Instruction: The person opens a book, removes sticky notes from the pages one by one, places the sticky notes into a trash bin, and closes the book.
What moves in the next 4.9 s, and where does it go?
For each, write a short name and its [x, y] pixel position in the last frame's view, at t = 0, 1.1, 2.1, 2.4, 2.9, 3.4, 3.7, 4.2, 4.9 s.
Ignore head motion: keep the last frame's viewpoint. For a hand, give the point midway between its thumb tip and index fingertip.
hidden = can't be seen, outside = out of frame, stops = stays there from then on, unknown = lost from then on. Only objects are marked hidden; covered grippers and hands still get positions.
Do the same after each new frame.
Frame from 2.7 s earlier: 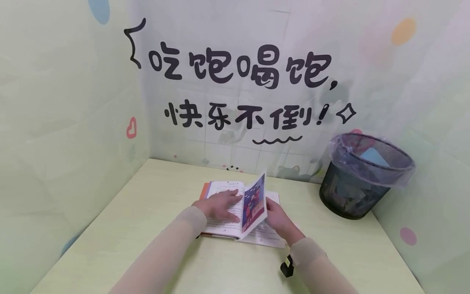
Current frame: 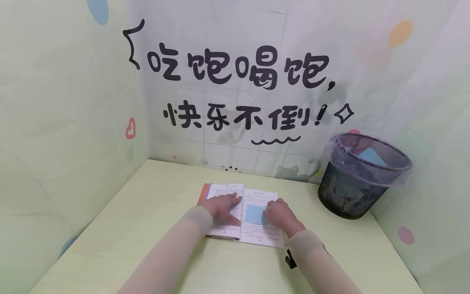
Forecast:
blue square sticky note: [256, 215] [257, 213] [359, 136] [378, 143] [374, 150] [371, 157] stops
pink sticky tab: [290, 227] [290, 227] [290, 227] [290, 227] [290, 227] [290, 227] [290, 227] [288, 227] [297, 209]
right hand: [260, 209] [260, 207] [366, 135] [384, 143] [358, 149] [302, 185] [283, 215] [287, 228] [298, 211]

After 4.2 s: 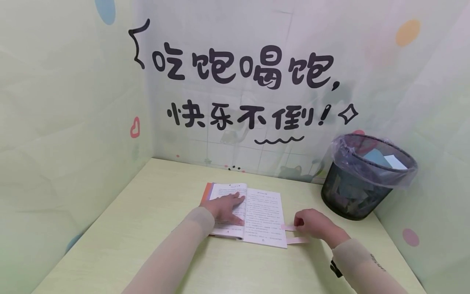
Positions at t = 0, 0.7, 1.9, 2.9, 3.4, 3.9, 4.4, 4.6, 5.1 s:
pink sticky tab: [292, 227] [300, 209] hidden hidden hidden hidden hidden hidden hidden
right hand: [290, 228] [301, 211] [374, 156] [275, 221] [270, 211] [256, 193] [248, 199] [242, 202] [232, 209]

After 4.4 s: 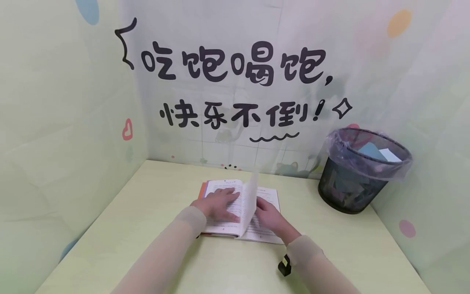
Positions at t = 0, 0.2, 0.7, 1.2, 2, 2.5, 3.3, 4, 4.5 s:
left hand: [234, 205] [232, 204] [205, 198] [221, 191] [232, 205] stops
right hand: [244, 198] [238, 201] [228, 208] [226, 209] [228, 210] [259, 203] [266, 212] [249, 194] [254, 188]

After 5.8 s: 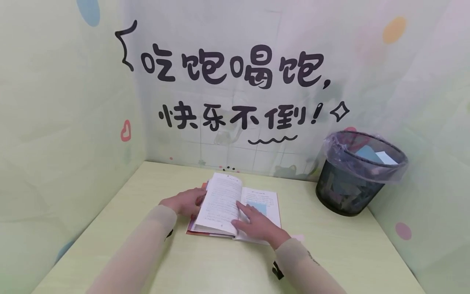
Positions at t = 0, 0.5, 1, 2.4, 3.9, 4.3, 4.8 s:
blue square sticky note: [257, 209] [257, 209] [257, 209] [256, 213] [275, 192] [318, 155] [377, 134]
left hand: [203, 200] [219, 190] [230, 207] [234, 210] unknown

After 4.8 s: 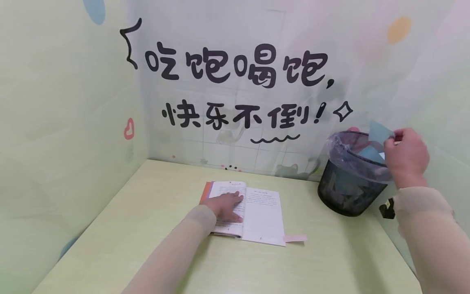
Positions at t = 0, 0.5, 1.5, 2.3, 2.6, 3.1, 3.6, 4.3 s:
blue square sticky note: [380, 133] [372, 150] stops
pink sticky tab: [295, 238] [295, 238] [293, 239] [295, 240] [310, 204] [358, 150] [394, 143] hidden
right hand: [385, 137] [374, 147] [290, 228] [298, 241] [311, 210] [357, 157] [394, 153] [370, 160]

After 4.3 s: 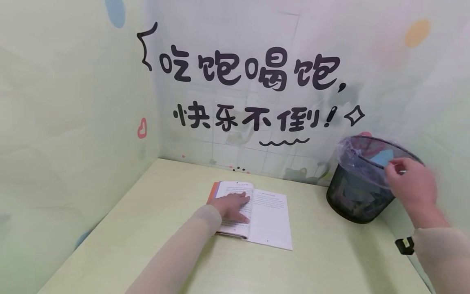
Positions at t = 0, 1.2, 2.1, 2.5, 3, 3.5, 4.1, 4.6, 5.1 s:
orange paperback book: [250, 214] [223, 206] [224, 207] [224, 208] [233, 210] [248, 215] [261, 221] [267, 220] [301, 213]
left hand: [243, 208] [191, 183] [206, 195] [207, 206] [215, 210] [229, 213] [243, 220] [243, 220] [237, 207]
right hand: [382, 165] [309, 199] [281, 206] [280, 209] [283, 214] [282, 220] [277, 223] [276, 213] [291, 196]

